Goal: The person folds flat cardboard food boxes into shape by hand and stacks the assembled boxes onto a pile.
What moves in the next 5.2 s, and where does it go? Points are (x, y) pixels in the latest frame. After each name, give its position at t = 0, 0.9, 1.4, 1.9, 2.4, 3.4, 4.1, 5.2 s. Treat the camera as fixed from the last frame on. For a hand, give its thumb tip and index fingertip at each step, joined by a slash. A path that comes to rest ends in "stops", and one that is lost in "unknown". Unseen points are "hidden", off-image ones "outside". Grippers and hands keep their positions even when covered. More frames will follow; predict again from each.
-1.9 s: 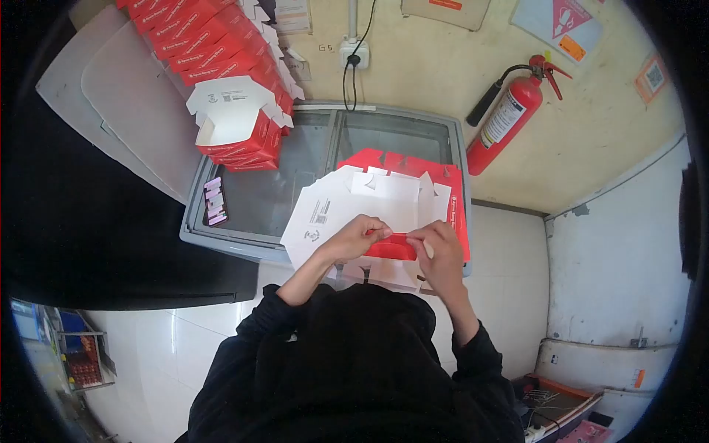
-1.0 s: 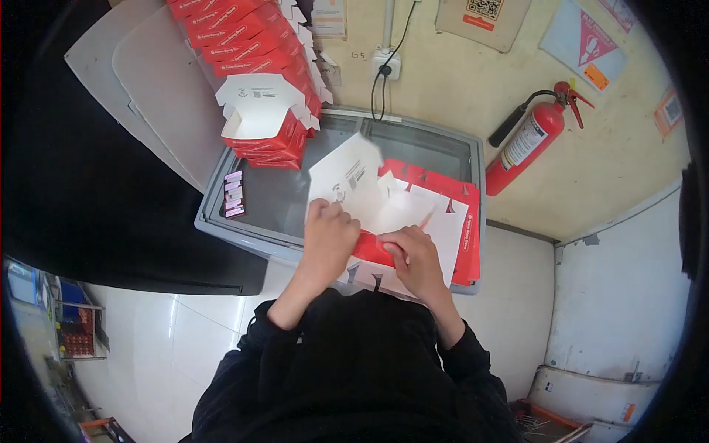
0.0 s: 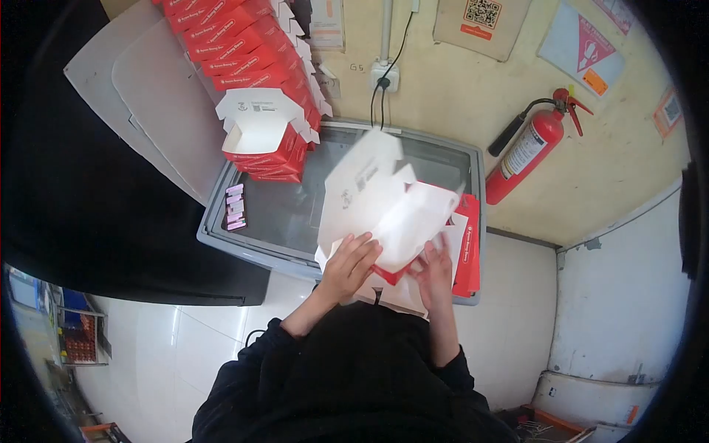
red and white cardboard food box: (393, 216) (407, 235) (391, 238) (384, 245) (377, 234) (344, 160) (252, 124) (260, 118)
red and white cardboard food box: (452, 238) (452, 238) (452, 238) (452, 238) (452, 238) (452, 238) (452, 238) (383, 222)
left hand: (373, 267)/(380, 247) (366, 275)/(378, 263) (360, 255)/(360, 260) (383, 261)/(381, 258) (366, 253)/(376, 233) (229, 146)/(228, 147) (222, 141)/(230, 145) (399, 273)/(394, 274)
right hand: (431, 241)/(430, 232) (434, 230)/(433, 219) (422, 262)/(424, 248) (401, 264)/(405, 248) (392, 250)/(402, 249) (385, 190)/(383, 176) (279, 111)/(282, 104) (448, 303)/(449, 286)

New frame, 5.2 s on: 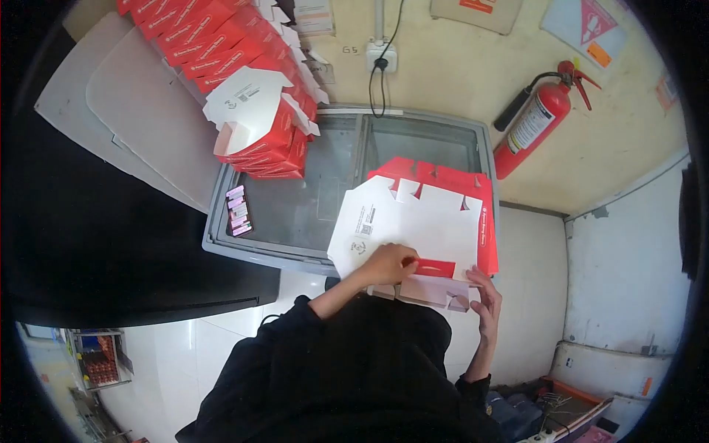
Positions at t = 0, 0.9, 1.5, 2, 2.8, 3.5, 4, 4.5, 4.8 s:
red and white cardboard food box: (253, 116) (267, 117) (240, 119) (249, 116) stops
red and white cardboard food box: (412, 230) (433, 224) (425, 225) (418, 220) (415, 235) (416, 222) (419, 233) (416, 251) (422, 246)
left hand: (420, 266)/(414, 266) (241, 148)/(236, 146) (210, 151)/(206, 153) (375, 248)/(379, 209) (399, 249)/(397, 245) (405, 275)/(419, 259) (434, 264)/(431, 242) (415, 268)/(415, 273) (420, 261)/(417, 259)
right hand: (473, 293)/(472, 276) (455, 269)/(463, 268) (444, 278)/(451, 277) (444, 271)/(448, 266) (426, 261)/(426, 256) (456, 235)/(434, 228) (407, 261)/(438, 226) (440, 263)/(440, 239) (442, 257)/(448, 236)

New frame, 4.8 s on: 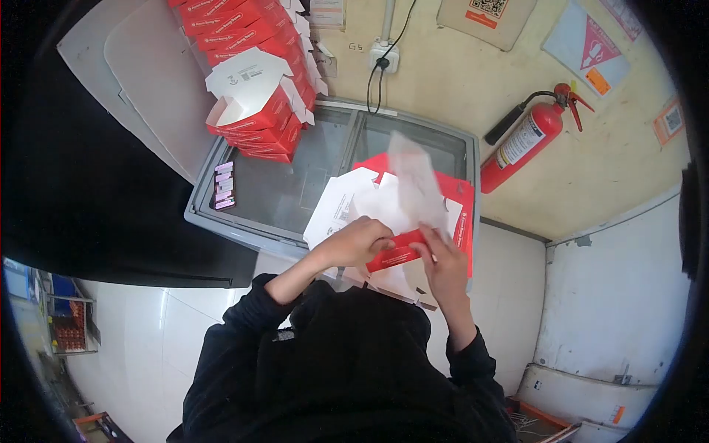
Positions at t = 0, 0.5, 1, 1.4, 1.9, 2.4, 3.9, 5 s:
red and white cardboard food box: (394, 227) (387, 216) (334, 196) (331, 136) (233, 68) (242, 90) (254, 90) (254, 90)
red and white cardboard food box: (341, 208) (341, 208) (341, 208) (341, 208) (341, 208) (341, 208) (383, 217) (392, 221)
left hand: (391, 246)/(389, 245) (356, 234)/(374, 210) (324, 228)/(337, 209) (240, 143)/(227, 120) (205, 108)/(226, 114) (211, 98)/(229, 104) (389, 279)/(385, 271) (350, 254)/(353, 229)
right hand: (414, 245)/(422, 224) (406, 232)/(413, 234) (352, 222)/(359, 224) (359, 175)/(362, 166) (285, 78)/(293, 65) (285, 88)/(301, 79) (437, 279)/(435, 267) (424, 235)/(428, 231)

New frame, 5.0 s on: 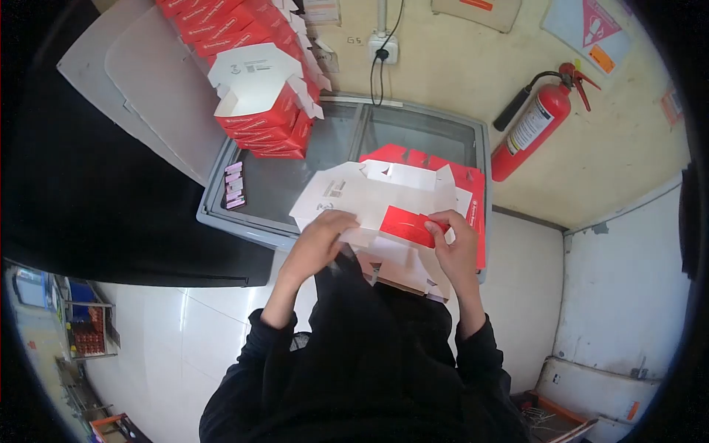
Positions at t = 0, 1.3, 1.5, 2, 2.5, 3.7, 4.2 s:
red and white cardboard food box: (388, 208) (389, 179) (397, 175) (396, 215) (408, 213) (333, 167) (221, 60)
left hand: (355, 247)/(357, 221) (385, 224)/(392, 194) (390, 239)/(394, 206) (398, 247)/(403, 240) (410, 239)/(412, 241) (353, 224)/(362, 186) (271, 82)/(260, 63)
right hand: (430, 224)/(433, 220) (420, 204)/(442, 185) (425, 210)/(434, 190) (437, 222)/(437, 197) (437, 224)/(442, 203) (376, 199)/(374, 196) (319, 170)/(316, 135)

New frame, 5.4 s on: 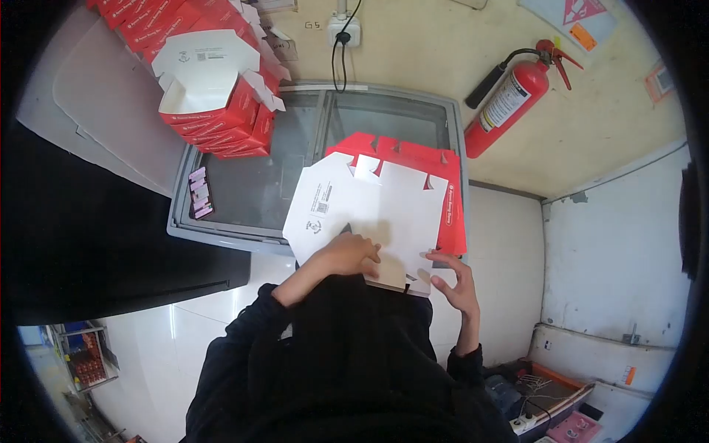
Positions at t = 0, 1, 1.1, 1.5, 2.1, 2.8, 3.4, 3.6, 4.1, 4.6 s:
red and white cardboard food box: (374, 216) (359, 212) (371, 207) (358, 197) (371, 186) (379, 159) (373, 217) (384, 211) (369, 214) (346, 214)
left hand: (374, 280)/(373, 260) (382, 254)/(385, 218) (366, 265)/(361, 204) (328, 216)/(306, 175) (346, 207)/(347, 198) (374, 243)/(368, 205) (373, 237)/(376, 243) (379, 242)/(376, 252) (333, 220)/(357, 224) (340, 239)/(349, 211)
right hand: (430, 277)/(431, 257) (409, 238)/(409, 232) (417, 226)/(417, 219) (416, 204)/(412, 193) (383, 221)/(376, 212) (401, 203)/(415, 187) (402, 232)/(397, 207) (406, 221)/(413, 191) (399, 225)/(406, 219) (372, 227)/(377, 227)

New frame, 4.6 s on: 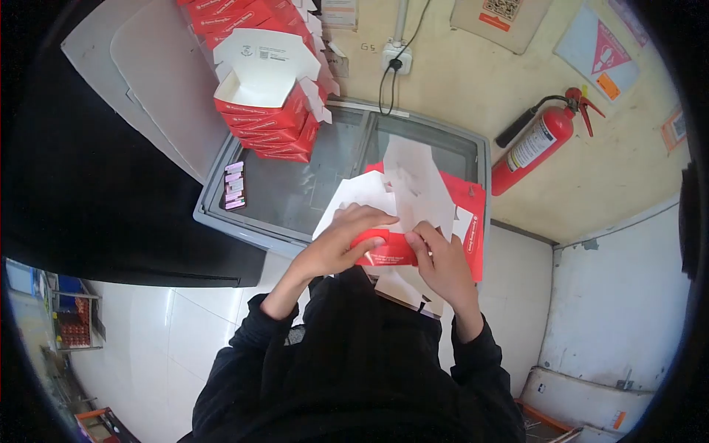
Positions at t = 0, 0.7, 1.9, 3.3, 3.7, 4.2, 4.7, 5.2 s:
red and white cardboard food box: (390, 221) (254, 55) (269, 73) stops
red and white cardboard food box: (357, 195) (357, 195) (410, 227) (400, 215) (394, 208) (395, 207) (407, 209) (415, 186)
left hand: (381, 244)/(393, 220) (297, 66)/(292, 47) (397, 261)/(397, 262) (409, 253)/(415, 217) (361, 224)/(350, 231) (373, 230)/(366, 232) (393, 240)/(403, 214) (394, 260)/(393, 227)
right hand: (412, 237)/(415, 238) (355, 160)/(357, 124) (448, 294)/(452, 273) (436, 238)/(440, 234) (433, 220)/(432, 213) (402, 238)/(400, 227) (415, 234)/(422, 214) (432, 232)/(446, 212)

